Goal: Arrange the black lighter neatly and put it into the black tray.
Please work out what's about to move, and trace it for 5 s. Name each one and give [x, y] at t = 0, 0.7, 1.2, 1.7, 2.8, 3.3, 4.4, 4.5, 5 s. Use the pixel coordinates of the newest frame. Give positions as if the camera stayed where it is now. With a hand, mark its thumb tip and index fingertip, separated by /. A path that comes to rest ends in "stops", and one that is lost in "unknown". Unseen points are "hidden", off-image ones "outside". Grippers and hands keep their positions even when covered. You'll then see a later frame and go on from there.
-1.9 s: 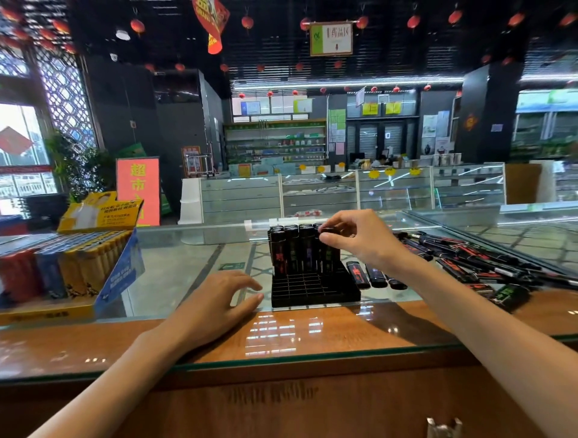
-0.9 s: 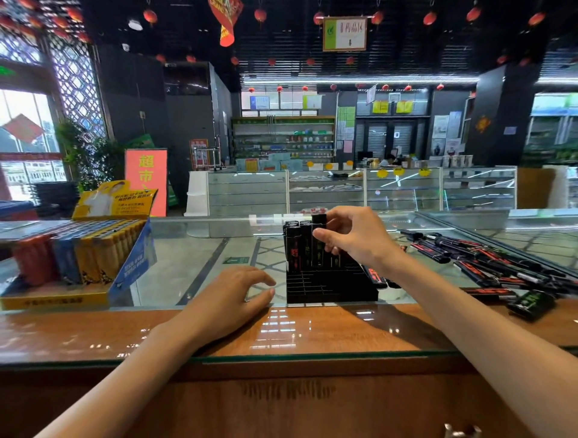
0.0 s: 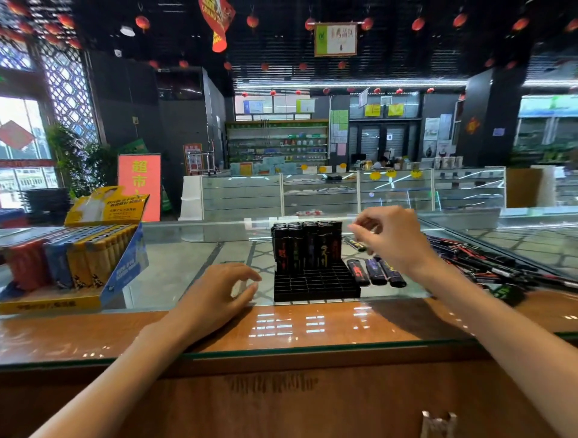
black lighter with purple print: [375, 272] hidden hidden hidden [369, 270] [308, 260] [319, 240] [317, 243] [313, 249]
black lighter with gold print: [392, 274] hidden hidden hidden [346, 255] [267, 249] [252, 257] [258, 257] [260, 251]
black lighter with red print: [358, 272] hidden hidden hidden hidden hidden hidden [248, 278] [249, 275]
left hand: [258, 285]/[265, 276] [413, 263]/[373, 277] [428, 275]/[389, 269] [404, 268]/[401, 269] [381, 269]/[386, 270] [295, 247]/[300, 258] [267, 248]/[269, 254] [268, 249]/[276, 257] [267, 245]/[281, 254]
right hand: [348, 227]/[351, 230] [560, 263]/[555, 271] [552, 271]/[558, 275] [549, 269]/[555, 274] [375, 248]/[365, 234] [315, 264]/[315, 252] [313, 237]/[321, 226] [313, 242]/[321, 234] [313, 250]/[320, 251]

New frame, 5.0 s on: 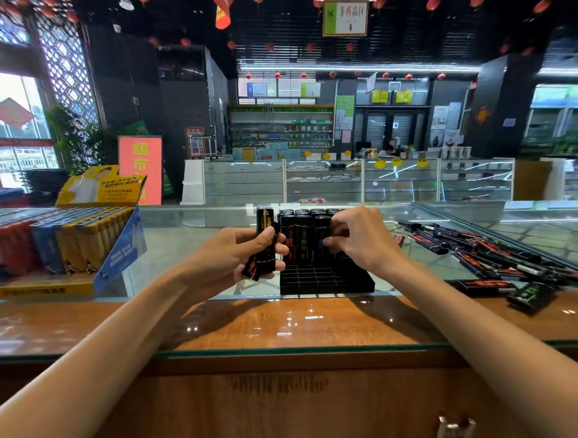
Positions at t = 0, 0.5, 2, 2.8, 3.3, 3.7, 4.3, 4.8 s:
black lighter with gold print: [266, 239] [277, 246] [338, 241] stops
black lighter with red print: [253, 265] [260, 249] [269, 248] [310, 232] [355, 221] [350, 235] stops
left hand: [274, 233]/[288, 243] [286, 244]/[290, 250] [276, 245]/[293, 238] [259, 258]/[267, 245] [273, 295]/[281, 280] [273, 296]/[281, 279] [272, 282]/[278, 270] [480, 270]/[465, 261]
right hand: [322, 240]/[329, 241] [286, 235]/[281, 214] [336, 245]/[348, 247] [315, 222]/[313, 229] [357, 211]/[358, 204] [348, 226]/[353, 223] [396, 216]/[396, 210] outside

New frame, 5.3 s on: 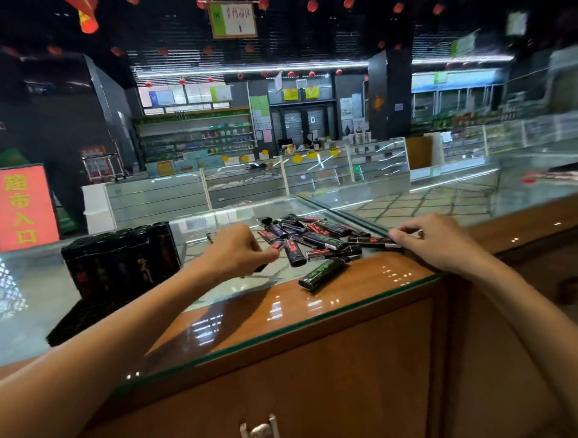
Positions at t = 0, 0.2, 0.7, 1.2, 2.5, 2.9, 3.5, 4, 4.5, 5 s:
black lighter with green print: [322, 274] [322, 274] [322, 274] [322, 274] [320, 280] [262, 275] [145, 264] [131, 262] [118, 253] [88, 274]
black lighter with orange-red print: hidden hidden hidden hidden hidden hidden [130, 269] outside [16, 293] [17, 289]
black lighter with red print: hidden hidden hidden hidden hidden hidden [116, 271] outside outside outside
left hand: [280, 250]/[259, 268] [309, 238]/[276, 252] [334, 225]/[290, 236] [307, 233]/[271, 249] [356, 266]/[331, 259] [331, 265]/[316, 256] [153, 269]/[167, 267] [17, 264]/[31, 268] [40, 291]/[56, 291] [21, 295]/[50, 289]
right hand: [388, 229]/[387, 231] [388, 229]/[386, 233] [389, 230]/[387, 232] [389, 229]/[386, 231] [377, 244]/[383, 237] [377, 244]/[383, 240] [146, 242]/[154, 248] [136, 239]/[133, 239] [122, 229]/[112, 218] [79, 255]/[79, 238]

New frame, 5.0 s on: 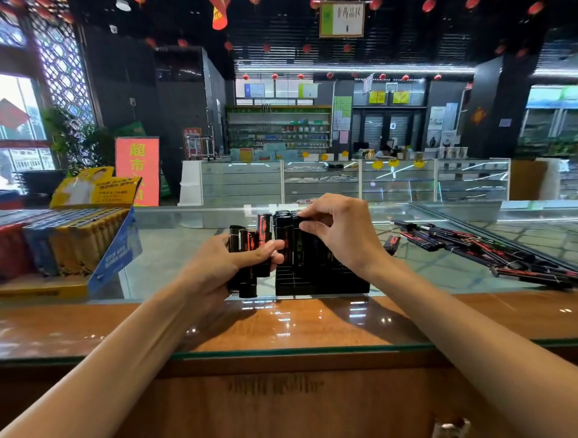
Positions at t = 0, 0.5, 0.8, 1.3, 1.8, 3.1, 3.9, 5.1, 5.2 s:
black lighter with orange-red print: [264, 242] [281, 239] [305, 236] [336, 257] [348, 235] hidden hidden hidden hidden
black lighter with red print: [249, 257] [260, 254] [245, 252] [248, 256] [244, 257] [286, 261] [310, 220] hidden hidden
black lighter with green print: [236, 257] [244, 252] [232, 256] [236, 258] [232, 259] [263, 263] [240, 253] [287, 250] [290, 250]
left hand: [274, 248]/[277, 248] [286, 252]/[286, 244] [267, 228]/[273, 238] [272, 234]/[274, 242] [267, 231]/[272, 246] [289, 242]/[304, 265] [257, 220]/[277, 238] [284, 262]/[298, 236] [288, 262]/[302, 239]
right hand: [299, 225]/[299, 211] [279, 225]/[280, 220] [316, 215]/[310, 217] [349, 250]/[349, 243] [347, 237]/[347, 233] [297, 251]/[285, 234] [306, 228]/[304, 222] [299, 231]/[300, 228] [289, 231]/[292, 229]

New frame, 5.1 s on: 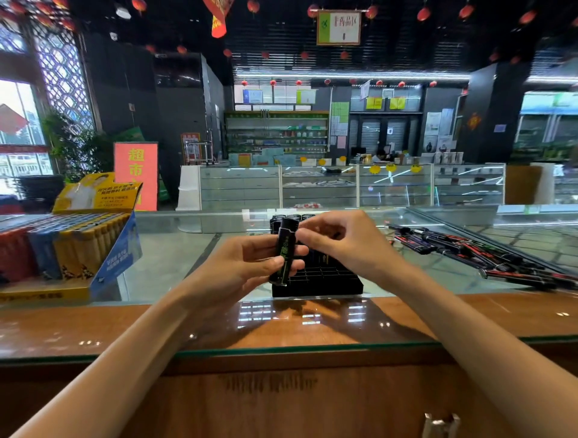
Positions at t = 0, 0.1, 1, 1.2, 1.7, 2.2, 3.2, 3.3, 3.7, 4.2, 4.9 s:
black lighter with green print: [284, 253] [286, 253] [295, 251] stops
bunch of black lighters: hidden hidden hidden hidden [531, 278] [531, 280] [468, 223] [459, 232] [472, 260] [478, 265] [476, 257]
left hand: [280, 265]/[294, 240] [284, 264]/[298, 243] [265, 298]/[270, 285] [261, 297]/[267, 283] [423, 253]/[427, 251] [527, 282]/[535, 273] [478, 230]/[477, 226] [467, 238]/[467, 230] [465, 254]/[509, 249] [496, 257]/[519, 248] [490, 273]/[502, 241]
right hand: [295, 234]/[296, 232] [285, 235]/[288, 233] [292, 241]/[300, 228] [318, 235]/[323, 226] outside outside outside/[572, 272] [559, 274]/[548, 270] stops

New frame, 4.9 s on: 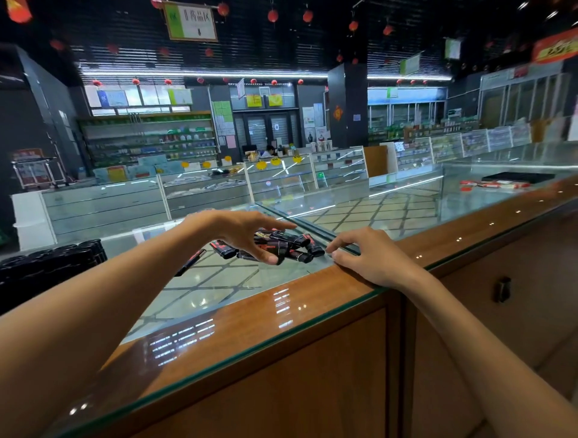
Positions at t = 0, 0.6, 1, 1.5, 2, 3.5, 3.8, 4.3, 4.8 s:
bunch of black lighters: [284, 246] [287, 247] [260, 229] [238, 240] [253, 242] outside outside outside outside
black lighter with green print: hidden hidden hidden hidden hidden outside [52, 283] outside outside
left hand: [277, 264]/[297, 226] [287, 262]/[283, 247] [269, 217]/[271, 229] [256, 233]/[253, 235] [274, 254]/[259, 247] outside outside outside outside
right hand: [329, 249]/[322, 245] [329, 249]/[323, 244] [330, 250]/[322, 245] [329, 251]/[322, 247] [328, 252]/[322, 248] [4, 251]/outside [55, 251]/[54, 255] outside outside

